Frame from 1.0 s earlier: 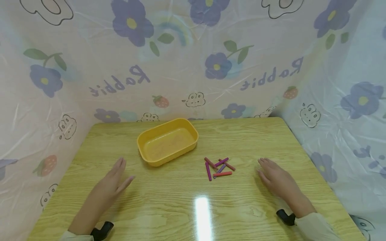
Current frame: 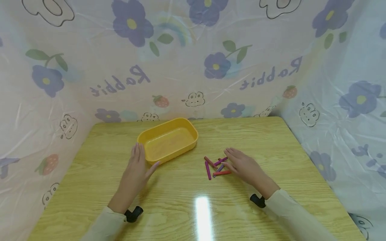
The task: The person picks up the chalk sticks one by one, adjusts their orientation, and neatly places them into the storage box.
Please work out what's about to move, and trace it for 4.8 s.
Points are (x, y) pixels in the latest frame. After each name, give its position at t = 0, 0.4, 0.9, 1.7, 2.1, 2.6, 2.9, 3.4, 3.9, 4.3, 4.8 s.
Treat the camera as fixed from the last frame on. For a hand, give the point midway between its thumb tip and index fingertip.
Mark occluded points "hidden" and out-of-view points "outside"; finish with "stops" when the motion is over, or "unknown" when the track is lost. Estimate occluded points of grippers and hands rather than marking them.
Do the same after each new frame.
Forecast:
yellow plastic storage box: (168, 142) (168, 142) (168, 142) (167, 141) (167, 141) (166, 142) (166, 143) (165, 145) (164, 150) (163, 155) (162, 161)
right hand: (226, 159) (212, 149) (198, 141) (192, 138) (191, 139) (192, 142) (191, 145) (191, 149) (190, 153) (190, 160) (190, 169)

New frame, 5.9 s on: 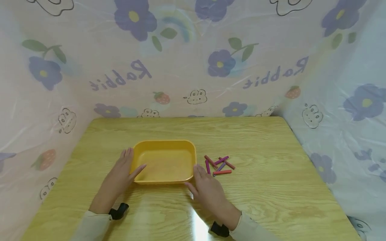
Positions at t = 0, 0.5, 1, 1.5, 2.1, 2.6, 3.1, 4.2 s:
left hand: (139, 158) (145, 147) stops
right hand: (191, 176) (207, 165) (215, 162) (214, 163) (213, 163) (209, 162) (207, 160) (205, 159)

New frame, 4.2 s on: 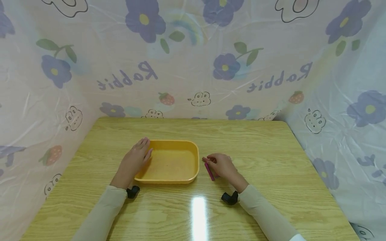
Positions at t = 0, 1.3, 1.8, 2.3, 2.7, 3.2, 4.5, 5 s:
dark red chalk stick: (209, 161) (211, 151) (204, 150) (193, 149) (187, 150) (180, 151) (170, 158) (172, 158)
right hand: (208, 160) (212, 148) (204, 148) (193, 147) (187, 147) (178, 148) (166, 155) (168, 156)

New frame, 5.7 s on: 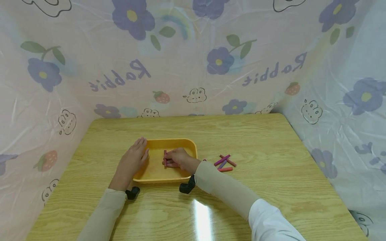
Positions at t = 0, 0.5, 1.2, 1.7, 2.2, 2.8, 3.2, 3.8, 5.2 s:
dark red chalk stick: (165, 159) (165, 159) (145, 165) stops
right hand: (165, 157) (163, 157) (164, 157) (164, 157) (164, 155) (163, 154) (162, 154) (165, 142) (211, 149)

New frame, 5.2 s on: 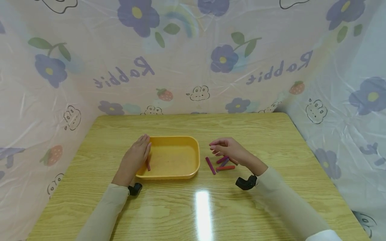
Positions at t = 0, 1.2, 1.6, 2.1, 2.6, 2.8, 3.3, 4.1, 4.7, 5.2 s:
bright red chalk stick: (226, 168) (226, 168) (224, 169) (225, 169) (226, 170) (226, 168) (222, 158) (206, 151) (192, 151) (180, 153)
right hand: (213, 147) (225, 169) (223, 170) (224, 173) (224, 173) (224, 170) (220, 158) (205, 148) (191, 149) (179, 151)

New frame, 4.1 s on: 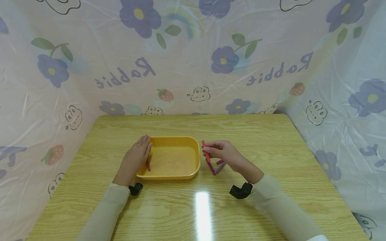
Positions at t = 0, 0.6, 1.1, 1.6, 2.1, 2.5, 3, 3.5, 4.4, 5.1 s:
bright red chalk stick: (206, 151) (192, 151) (181, 153) (172, 153) (163, 152) (160, 151) (156, 156) (157, 160) stops
right hand: (206, 149) (191, 150) (180, 151) (170, 152) (163, 151) (159, 150) (156, 154) (156, 157) stops

